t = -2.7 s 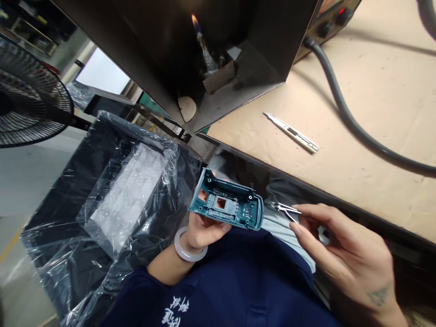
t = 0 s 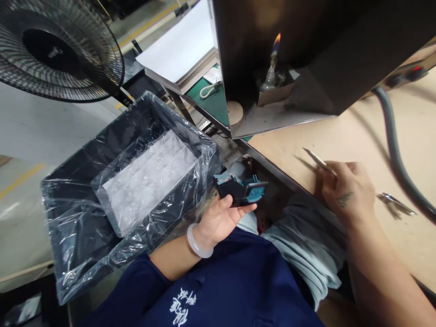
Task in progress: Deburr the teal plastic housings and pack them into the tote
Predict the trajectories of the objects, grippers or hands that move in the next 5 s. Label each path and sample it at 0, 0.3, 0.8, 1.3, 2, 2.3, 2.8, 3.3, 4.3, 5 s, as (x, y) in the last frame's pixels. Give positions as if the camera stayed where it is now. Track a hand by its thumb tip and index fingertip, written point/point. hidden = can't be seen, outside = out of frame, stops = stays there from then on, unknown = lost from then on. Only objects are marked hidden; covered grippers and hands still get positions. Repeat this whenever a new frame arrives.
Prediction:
teal and black plastic housing: (240, 191) (249, 197) (260, 204) (262, 210) (268, 212) (267, 212) (271, 217) (276, 215) (254, 202) (253, 198)
slim utility knife: (326, 166) (310, 216) (306, 224) (309, 232) (298, 232) (295, 231) (341, 225) (310, 233) (313, 242) (305, 243)
left hand: (233, 194)/(240, 182) (231, 193)/(251, 199) (240, 198)/(262, 208) (242, 201)/(261, 211) (252, 207)/(262, 208) (253, 208)/(261, 211) (252, 206)/(268, 217) (255, 211)/(268, 213) (257, 212)/(246, 185) (243, 196)/(247, 196)
right hand: (323, 168)/(319, 167) (305, 217)/(301, 213) (305, 227)/(300, 219) (311, 238)/(299, 230) (297, 234)/(299, 232) (296, 232)/(297, 230) (326, 231)/(343, 222) (295, 224)/(289, 225) (306, 233)/(295, 220) (299, 230)/(290, 223)

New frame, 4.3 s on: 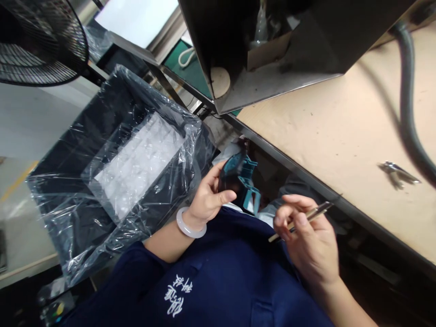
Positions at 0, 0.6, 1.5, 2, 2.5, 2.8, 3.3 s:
teal and black plastic housing: (240, 182) (240, 178) (238, 193) (234, 188) (237, 185) (249, 189) (254, 184)
slim utility knife: (305, 218) (297, 219) (296, 218) (333, 155) (336, 135) (362, 119) (362, 119)
left hand: (241, 193)/(233, 165) (228, 177)/(235, 177) (232, 186)/(238, 178) (237, 187)/(233, 167) (237, 183)/(232, 167) (246, 183)/(247, 178) (256, 176)/(259, 171)
right hand: (294, 211)/(285, 197) (289, 208)/(280, 201) (283, 207)/(276, 201) (312, 168)/(306, 158) (349, 143)/(367, 111) unknown

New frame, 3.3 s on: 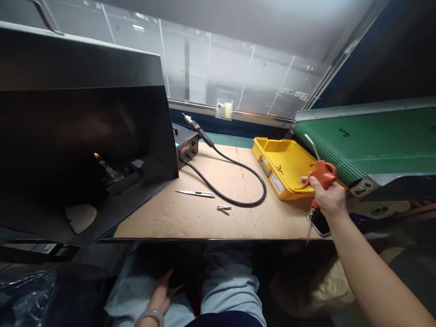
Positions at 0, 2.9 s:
teal and black plastic housing: (177, 277) (151, 297)
left hand: (174, 267)/(175, 259) (114, 306)/(153, 279)
right hand: (302, 174)/(300, 181) (208, 231)/(205, 223)

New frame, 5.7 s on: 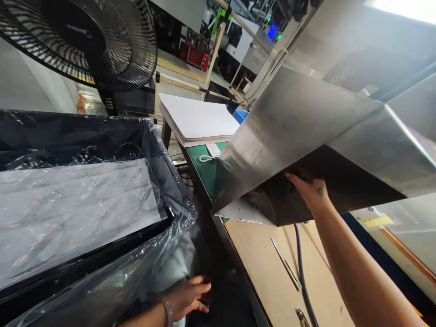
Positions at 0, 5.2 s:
left hand: (216, 284)/(215, 281) (214, 318)/(218, 316)
right hand: (283, 166)/(284, 167) outside

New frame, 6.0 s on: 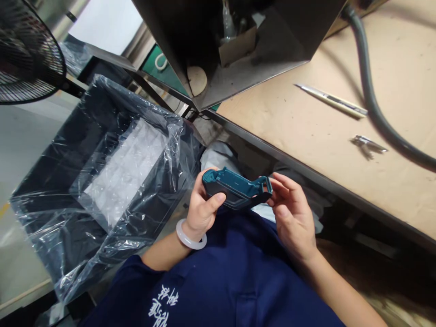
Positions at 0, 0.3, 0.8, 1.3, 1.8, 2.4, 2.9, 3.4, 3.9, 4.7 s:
teal and black plastic housing: (236, 189) (242, 190) (249, 190) (246, 191) (245, 189) (243, 188) (245, 189) (250, 185) (251, 184) (249, 194)
left hand: (225, 193)/(215, 172) (233, 198)/(218, 172) (236, 207)/(222, 168) (236, 207)/(223, 168) (239, 214)/(222, 167) (248, 207)/(240, 180) (240, 214)/(218, 158) (230, 188)/(227, 164) (230, 183)/(229, 167) (224, 177)/(236, 175)
right hand: (277, 202)/(273, 175) (266, 200)/(267, 179) (273, 197)/(271, 180) (273, 198)/(270, 181) (269, 195)/(264, 178) (242, 207)/(247, 193) (260, 211)/(261, 210) (269, 183)/(252, 184) (273, 182)/(251, 182) (263, 212)/(241, 213)

